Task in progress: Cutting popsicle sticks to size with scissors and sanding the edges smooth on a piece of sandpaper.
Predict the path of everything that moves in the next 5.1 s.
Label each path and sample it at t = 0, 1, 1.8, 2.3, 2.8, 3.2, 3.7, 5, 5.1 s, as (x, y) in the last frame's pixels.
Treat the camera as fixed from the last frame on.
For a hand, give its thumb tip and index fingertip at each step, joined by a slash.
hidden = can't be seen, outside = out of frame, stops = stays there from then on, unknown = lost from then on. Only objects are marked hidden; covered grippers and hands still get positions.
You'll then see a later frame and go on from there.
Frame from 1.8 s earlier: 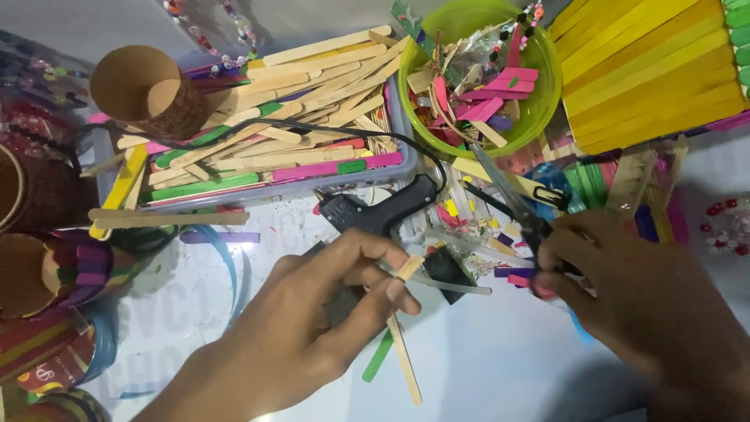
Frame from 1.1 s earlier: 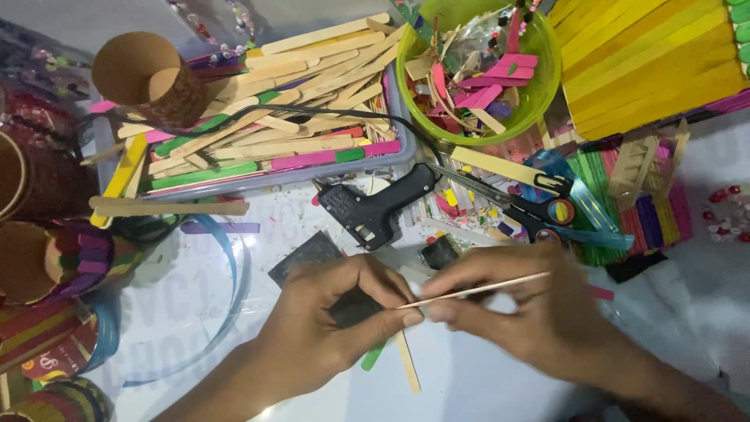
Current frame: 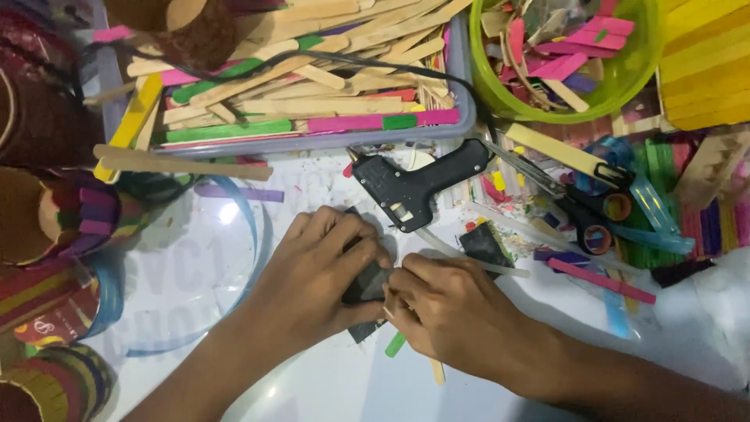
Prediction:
plain wooden popsicle stick: (389, 312) (395, 311) (404, 318) (398, 309) (397, 310) (480, 285) (540, 335) (498, 321) (512, 322)
large black sandpaper sheet: (361, 281) (361, 281) (361, 281) (361, 281) (361, 281) (361, 281) (361, 281) (351, 263) (349, 262)
left hand: (402, 305)/(378, 263) (398, 302)/(375, 267) (394, 303)/(373, 268) (397, 308)/(372, 267) (398, 309)/(372, 270) (428, 342)/(396, 319) (316, 257)/(332, 287) (370, 330)/(351, 296) (376, 327)/(351, 294)
right hand: (392, 288)/(406, 308) (403, 296)/(411, 322) (388, 281)/(413, 308) (391, 294)/(415, 320) (386, 290)/(421, 324) (437, 309)/(440, 340) (492, 339)/(476, 364) (523, 330)/(511, 335) (538, 336)/(526, 337)

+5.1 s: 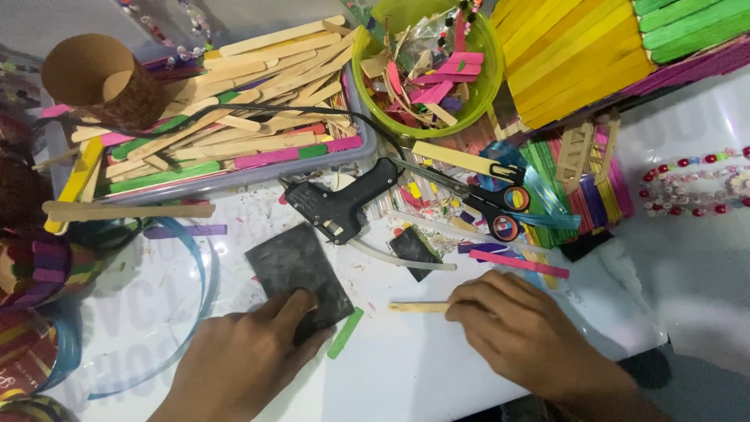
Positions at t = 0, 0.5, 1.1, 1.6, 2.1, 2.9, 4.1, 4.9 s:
black-handled scissors: (478, 199) (478, 199) (478, 199) (478, 199) (473, 229) (471, 224) (487, 216) (487, 216)
plain wooden popsicle stick: (438, 307) (477, 279) stops
narrow plain wooden popsicle stick: hidden hidden (386, 316) (405, 295) (405, 293) (403, 294) (402, 294) (344, 294)
large black sandpaper sheet: (299, 279) (287, 276) (283, 271) stops
short green popsicle stick: (345, 333) (354, 332) (407, 277) hidden hidden hidden hidden (392, 250)
cream utility knife: (468, 162) (468, 162) (468, 162) (452, 156) (477, 209) (495, 175) stops
pink popsicle stick: (519, 264) (519, 264) (519, 264) (519, 264) (519, 264) hidden (529, 277) (541, 296)
left hand: (326, 334)/(300, 307) (369, 356)/(337, 324) (388, 313)/(394, 272) (400, 299)/(407, 262) (403, 299)/(409, 258) (403, 300)/(407, 259) (395, 294)/(401, 274) (346, 280)/(361, 273)
right hand: (459, 315)/(450, 318) (622, 255)/(612, 230) (612, 268)/(617, 230) (456, 195)/(451, 163) (489, 227)/(479, 195) (468, 251)/(473, 200) (566, 311)/(582, 275) (646, 293)/(641, 298)

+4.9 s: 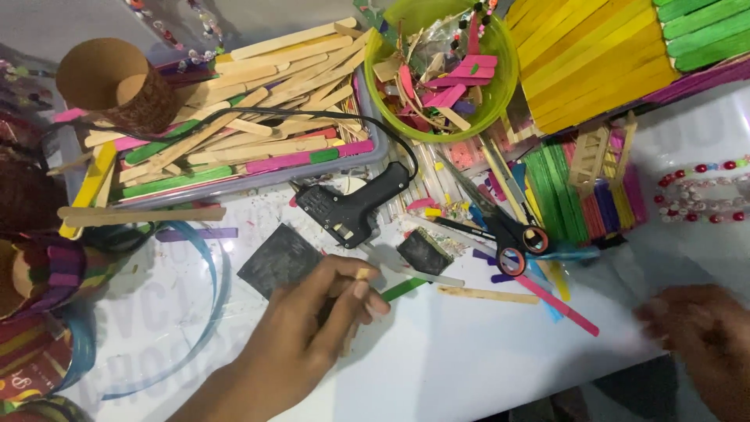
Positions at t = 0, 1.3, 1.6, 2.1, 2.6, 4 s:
narrow plain wooden popsicle stick: (356, 302) (337, 295) (346, 304) (337, 297) (384, 298) (349, 279)
large black sandpaper sheet: (287, 270) (308, 269) (301, 287) (300, 287) (256, 317) (272, 338)
clear plastic set square: hidden (359, 324) (355, 320) (352, 328) (377, 320) (352, 301)
left hand: (359, 288)/(372, 280) (328, 309)/(321, 279) (323, 312)/(304, 253) (315, 291)/(304, 283) (374, 303)/(352, 298) (320, 291)/(315, 282)
right hand: (659, 299)/(653, 304) (372, 321)/(388, 318) (375, 316)/(375, 306) (392, 319)/(372, 324) (418, 320)/(399, 316) (386, 297)/(361, 288)

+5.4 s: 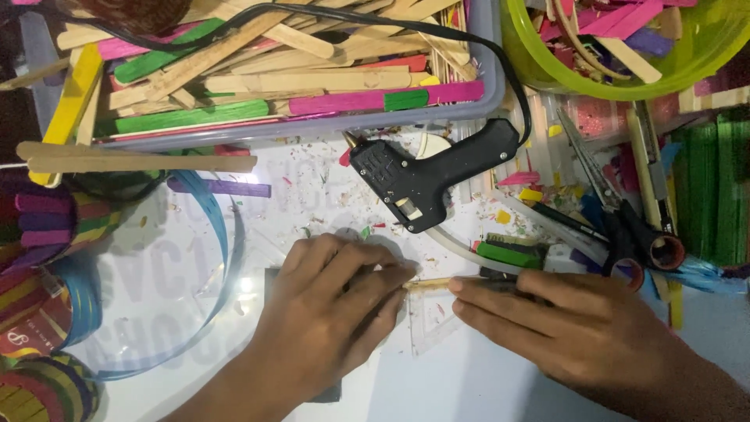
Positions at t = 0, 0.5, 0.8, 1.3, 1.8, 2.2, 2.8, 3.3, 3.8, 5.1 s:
narrow plain wooden popsicle stick: (441, 284) (444, 283) (462, 280) (467, 281) (464, 282) (481, 282) (452, 283) stops
small black sandpaper piece: (511, 258) (511, 258) (511, 258) (518, 264) (521, 263) (597, 214) (603, 178) stops
short green popsicle stick: (507, 254) (507, 254) (507, 241) (517, 251) (500, 277) (584, 209) (601, 173) stops
left hand: (405, 288)/(409, 269) (418, 296)/(402, 285) (416, 292)/(417, 288) (416, 296)/(425, 290) (414, 295)/(428, 288) (414, 297)/(426, 291) (424, 312)/(421, 291) (467, 360)/(449, 366) (480, 360)/(466, 361) (472, 359)/(459, 360)
right hand: (505, 318)/(461, 306) (507, 318)/(455, 289) (552, 287)/(532, 241) (520, 303)/(530, 247) (519, 292)/(507, 269) (629, 214)/(620, 168) (479, 322)/(456, 298) (496, 332)/(463, 295) (495, 328)/(461, 294) (501, 330)/(465, 289)

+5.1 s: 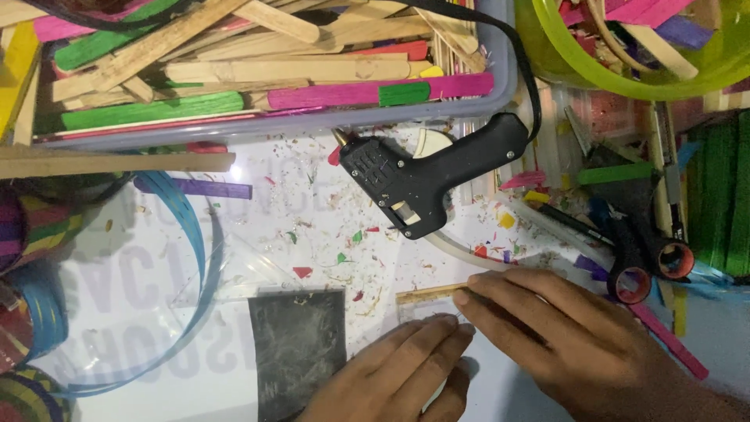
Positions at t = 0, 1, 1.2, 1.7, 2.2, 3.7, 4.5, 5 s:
left hand: (470, 373)/(455, 375) (476, 380)/(470, 356) (476, 378)/(470, 356) (473, 379)/(469, 357) (472, 378)/(468, 358) (472, 379)/(470, 354) (477, 388)/(464, 373) (478, 366)/(451, 385)
right hand: (502, 344)/(463, 297) (500, 353)/(463, 298) (500, 339)/(464, 299) (495, 353)/(465, 300) (498, 338)/(465, 301) (495, 341)/(463, 305) (477, 389)/(460, 302) (500, 348)/(473, 301)

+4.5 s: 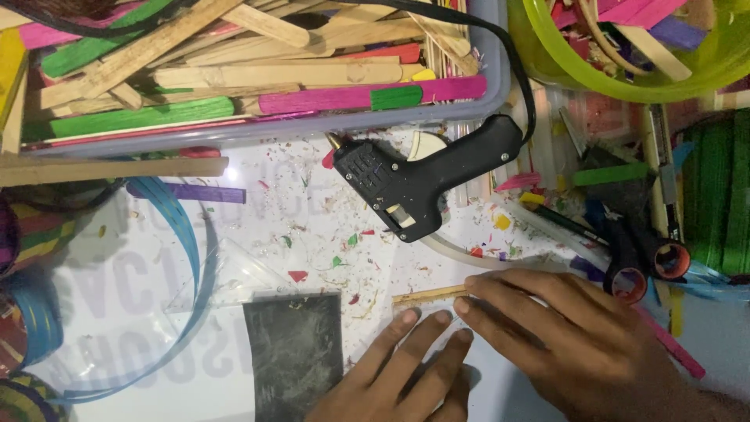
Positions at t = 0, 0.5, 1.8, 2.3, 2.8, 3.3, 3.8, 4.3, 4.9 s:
short green popsicle stick: (611, 173) (611, 173) (611, 173) (563, 202) (552, 206) (541, 216) stops
black pencil: (574, 227) (574, 227) (569, 232) (544, 209) (558, 228) (598, 290) (657, 381) (627, 386) (615, 385)
left hand: (475, 391)/(462, 376) (476, 370)/(449, 389) (471, 388)/(453, 389) (461, 368)/(462, 311) (475, 378)/(462, 375) (473, 379)/(454, 379) (472, 378)/(456, 365) (469, 376)/(453, 368) (467, 373)/(454, 366)
right hand: (475, 393)/(458, 305) (498, 351)/(471, 304) (549, 238)/(583, 241) (568, 250)/(557, 231) (547, 232)/(553, 218) (638, 369)/(614, 324) (483, 326)/(474, 314) (476, 317)/(469, 303) (473, 313)/(464, 299)

